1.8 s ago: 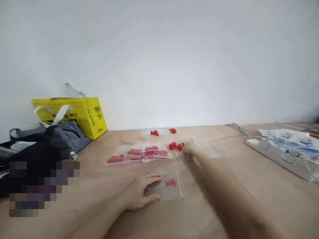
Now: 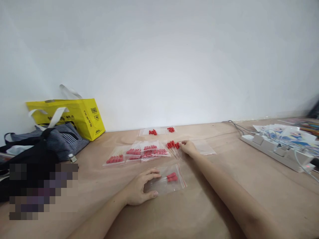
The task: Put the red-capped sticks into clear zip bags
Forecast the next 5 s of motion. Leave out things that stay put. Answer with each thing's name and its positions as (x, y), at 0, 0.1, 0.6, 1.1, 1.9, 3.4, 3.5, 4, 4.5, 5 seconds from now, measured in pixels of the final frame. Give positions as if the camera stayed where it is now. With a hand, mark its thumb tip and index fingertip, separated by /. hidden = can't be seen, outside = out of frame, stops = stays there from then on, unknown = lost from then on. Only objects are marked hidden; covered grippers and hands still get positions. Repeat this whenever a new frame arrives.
red-capped stick: (179, 149) (180, 147) (188, 152) (189, 164) (175, 172) (168, 173) (168, 173) (168, 173) hidden hidden
red-capped stick: hidden hidden (178, 150) (178, 150) (178, 150) (185, 151) (188, 154) (189, 162) (177, 173) (172, 175)
left hand: (156, 195)/(162, 177) (157, 196)/(162, 178) (157, 195)/(162, 177) (156, 195)/(162, 177) (157, 194)/(162, 176) (159, 188)/(162, 174) (159, 188)/(162, 174) (158, 187)/(161, 170) stops
right hand: (180, 144)/(180, 146) (178, 144)/(178, 144) (189, 144)/(189, 142) (192, 155)/(194, 155) (177, 173)/(180, 170) (186, 150)/(188, 141) (188, 153)/(190, 143) (188, 159)/(191, 156) (178, 174)/(179, 172) (175, 175)/(175, 178)

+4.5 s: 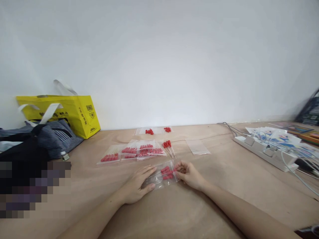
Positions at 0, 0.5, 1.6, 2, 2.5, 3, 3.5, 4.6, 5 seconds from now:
red-capped stick: (171, 148) (171, 148) (174, 147) (187, 156) (184, 161) (183, 164) (170, 176) hidden hidden
left hand: (154, 185)/(157, 169) (153, 186)/(157, 167) (147, 189)/(155, 170) (147, 189)/(155, 171) (148, 188)/(155, 171) (149, 189)/(156, 171) (150, 189)/(156, 170) (151, 188)/(157, 170) (151, 181)/(157, 170)
right hand: (173, 173)/(174, 171) (170, 173)/(169, 177) (171, 149)/(173, 148) (183, 154)/(185, 151) (181, 161)/(187, 158) (181, 162)/(184, 158) (176, 173)/(178, 170) (167, 183)/(172, 173) (168, 184)/(169, 174)

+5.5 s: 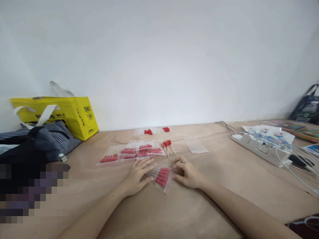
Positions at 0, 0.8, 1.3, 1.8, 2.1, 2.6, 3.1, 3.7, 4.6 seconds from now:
clear zip bag: (159, 177) (158, 173) (156, 173) (157, 172) (157, 172) (157, 171) (160, 173) (155, 173) (147, 206)
left hand: (152, 177)/(157, 166) (144, 186)/(149, 184) (148, 185)/(150, 185) (150, 182)/(152, 183) (153, 180)/(157, 181) (157, 179)/(158, 181) (149, 180)/(152, 179) (145, 183)/(146, 184) (144, 188)/(143, 184)
right hand: (174, 179)/(171, 172) (172, 181)/(169, 178) (169, 178)/(171, 179) (168, 177)/(170, 180) (166, 177)/(166, 179) (162, 177)/(163, 180) (166, 177)/(166, 180) (169, 175)/(169, 180) (193, 154)/(199, 146)

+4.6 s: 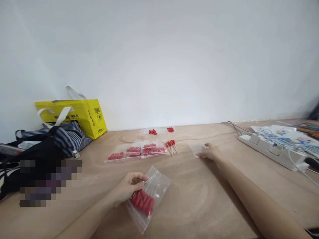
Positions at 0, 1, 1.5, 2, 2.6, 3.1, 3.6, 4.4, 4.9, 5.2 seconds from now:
clear zip bag: (148, 198) (161, 144) (165, 145) stops
clear zip bag: (200, 150) (185, 174) (178, 181) (167, 176) (162, 172) (163, 171) (159, 173) (159, 173) (161, 171) (162, 172)
red-capped stick: (175, 146) (175, 146) (174, 144) (179, 146) (186, 148) stops
left hand: (148, 184)/(147, 180) (156, 136)/(155, 134) (162, 192)/(172, 180) (153, 185)/(160, 178) (152, 182)/(158, 171) (159, 179)/(164, 168) (163, 185)/(166, 170) (160, 184)/(169, 174) (160, 182)/(161, 162) (158, 185)/(159, 164)
right hand: (198, 154)/(204, 146) (195, 176)/(187, 176) (171, 152)/(175, 144) unknown

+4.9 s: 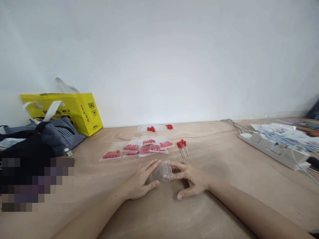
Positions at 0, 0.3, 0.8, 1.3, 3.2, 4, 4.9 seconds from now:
red-capped stick: (186, 147) (186, 147) (184, 145) (189, 153) (164, 174) stops
red-capped stick: (184, 146) (184, 146) (184, 146) (184, 146) (188, 145) (173, 164) (164, 170)
left hand: (158, 183)/(160, 162) (156, 186)/(157, 163) (157, 185)/(158, 165) (157, 184)/(158, 166) (155, 183)/(159, 171) (154, 181)/(159, 166) (154, 183)/(158, 168)
right hand: (180, 203)/(165, 180) (179, 181)/(173, 177) (184, 143)/(187, 144) (193, 142)/(194, 142) (188, 137)/(188, 139) (173, 165)/(177, 165) (178, 146)/(182, 147)

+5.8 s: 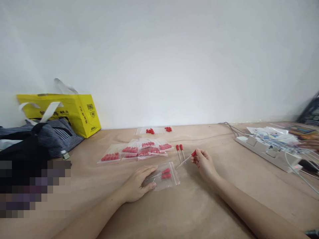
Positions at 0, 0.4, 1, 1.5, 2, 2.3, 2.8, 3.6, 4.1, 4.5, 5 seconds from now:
red-capped stick: (189, 157) (180, 164) (168, 172) hidden hidden hidden hidden hidden hidden hidden hidden
red-capped stick: (182, 151) (182, 151) (182, 151) (183, 150) (188, 154) (185, 157) (169, 169) (164, 171) hidden hidden hidden
red-capped stick: (178, 151) (178, 151) (178, 151) (178, 151) (178, 151) (178, 151) (178, 151) (178, 151) (178, 151) (176, 151) (184, 156)
right hand: (196, 149)/(196, 154) (187, 156)/(187, 161) (170, 171)/(170, 173) (180, 148)/(182, 148) (190, 151)/(191, 147) (184, 155)/(189, 153) (167, 166)/(167, 167) (167, 172)/(169, 176) (169, 177)/(175, 178) (174, 146)/(178, 148) (186, 147)/(186, 145)

